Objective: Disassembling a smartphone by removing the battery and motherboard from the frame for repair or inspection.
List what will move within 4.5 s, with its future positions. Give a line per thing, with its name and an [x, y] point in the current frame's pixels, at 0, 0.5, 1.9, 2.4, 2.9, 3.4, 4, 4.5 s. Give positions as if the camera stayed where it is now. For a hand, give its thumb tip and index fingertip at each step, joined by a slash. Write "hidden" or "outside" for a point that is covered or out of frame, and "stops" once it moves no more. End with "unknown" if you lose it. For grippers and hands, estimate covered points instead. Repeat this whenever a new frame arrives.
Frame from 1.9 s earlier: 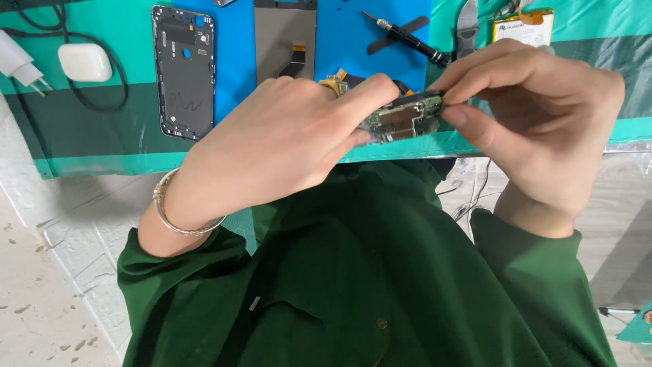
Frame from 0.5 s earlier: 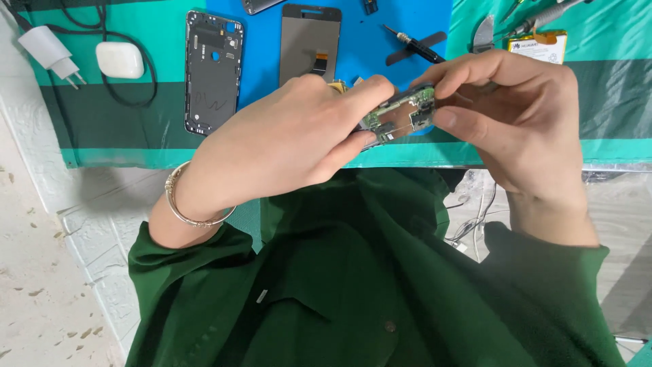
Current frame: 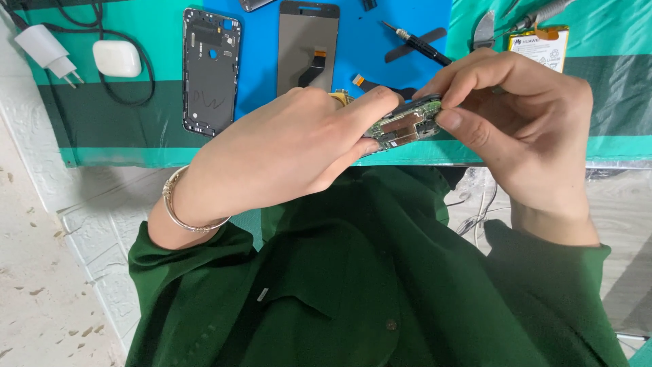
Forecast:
phone frame with motherboard: [392, 127] [372, 142] [382, 96] [388, 105] [376, 88] [304, 54] [279, 83] [281, 100]
left hand: [370, 153]/[387, 110] [372, 149]/[390, 112] [379, 120]/[403, 32] [377, 121]/[396, 19] [369, 22]/outside outside [214, 25]/outside [224, 45]/[270, 24]
right hand: [440, 111]/[447, 103] [406, 129]/[437, 97] [379, 87]/[416, 20] [396, 88]/[428, 13] [412, 76]/[443, 11] [450, 67]/[459, 50] [436, 55]/[440, 31] [439, 40]/[440, 42]

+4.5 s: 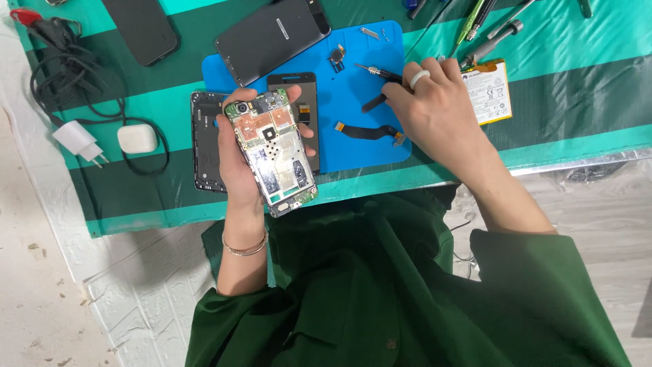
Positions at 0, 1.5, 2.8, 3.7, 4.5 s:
phone frame with motherboard: [271, 152] [332, 163] [280, 176] [305, 149] [309, 161]
black-handled pry knife: hidden hidden [444, 100] [468, 132] [350, 154]
left hand: [223, 119]/[256, 99] [294, 128]/[332, 100] [222, 155]/[255, 121] [246, 130]/[284, 81] [257, 161]/[286, 109]
right hand: [392, 87]/[392, 89] [337, 147]/[342, 116] [437, 126]/[461, 115] [481, 151]/[466, 137] [350, 185]/[361, 141]

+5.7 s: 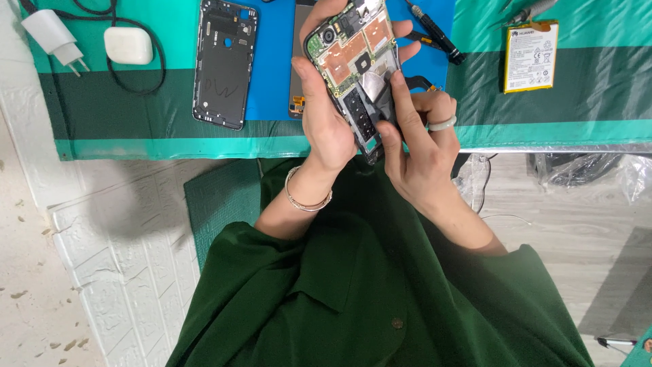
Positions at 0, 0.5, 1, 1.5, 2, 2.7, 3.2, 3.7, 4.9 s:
phone frame with motherboard: [360, 77] [365, 81] [367, 83] [364, 87] [362, 89] [335, 91] [378, 98] [396, 120] [411, 109]
black-handled pry knife: [383, 100] [380, 111] [381, 114] [381, 116] [382, 118] [442, 58] [452, 44] stops
left hand: [296, 74]/[341, 8] [303, 80]/[352, 20] [307, 83]/[354, 23] [304, 84]/[357, 23] [297, 94]/[358, 27] [248, 56]/[324, 13] [315, 64]/[389, 21] [369, 89]/[441, 42] [374, 91]/[408, 81]
right hand: [387, 123]/[401, 77] [384, 135]/[397, 88] [389, 141]/[390, 89] [384, 139]/[395, 93] [383, 140]/[397, 94] [434, 71]/[453, 48] [438, 92]/[463, 41] [404, 103]/[432, 65] [429, 106]/[489, 52]

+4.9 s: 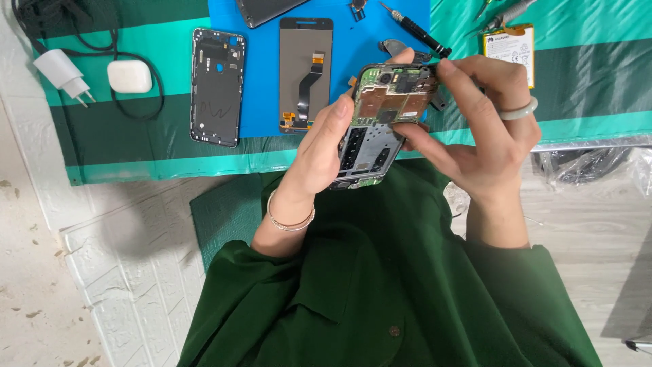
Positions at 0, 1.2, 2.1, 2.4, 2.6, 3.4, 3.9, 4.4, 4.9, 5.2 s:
phone frame with motherboard: [381, 124] [384, 138] [383, 138] [385, 136] [383, 136] [297, 102] [336, 155] [339, 168] [350, 164] [339, 162]
black-handled pry knife: [416, 57] [416, 57] [416, 57] [416, 57] [416, 57] [418, 70] [409, 67] [405, 65] [389, 66] [432, 59]
left hand: [346, 110]/[379, 98] [346, 111]/[402, 78] [372, 126]/[392, 69] [383, 128]/[392, 72] [382, 125]/[388, 68] [276, 94]/[269, 31] [283, 136]/[344, 65] [289, 155]/[357, 85] [310, 138]/[371, 96] [313, 145]/[382, 94]
right hand: [395, 120]/[441, 70] [400, 143]/[448, 95] [419, 132]/[442, 87] [425, 126]/[428, 114] [428, 123]/[425, 109] [413, 83]/[423, 64] [412, 77]/[422, 57] [429, 97]/[419, 58] [409, 109]/[405, 68] [443, 74]/[445, 63]

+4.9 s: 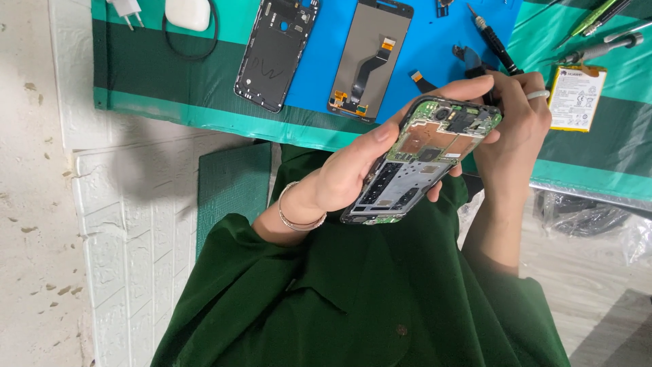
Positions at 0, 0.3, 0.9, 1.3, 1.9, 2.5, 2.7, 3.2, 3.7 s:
phone frame with motherboard: [420, 160] [422, 155] [437, 165] [445, 171] [424, 176] [403, 169] [404, 168] [401, 172] [396, 172]
black-handled pry knife: [477, 71] [522, 77] [537, 161] [540, 167] [527, 157] [499, 158] [498, 155] [507, 142] [513, 147]
left hand: [396, 124]/[458, 97] [414, 130]/[480, 98] [454, 141]/[503, 138] [457, 152]/[503, 145] [451, 145]/[438, 200] [432, 132]/[430, 191] [436, 134]/[435, 191] [448, 146]/[440, 192] [439, 149]/[429, 176]
right hand: [490, 121]/[484, 79] [526, 95]/[532, 85] [526, 184]/[542, 125] [529, 190]/[543, 125] [516, 181]/[507, 145] [498, 181]/[493, 150] [497, 179]/[497, 147] [504, 175]/[497, 127] [510, 179]/[499, 132]

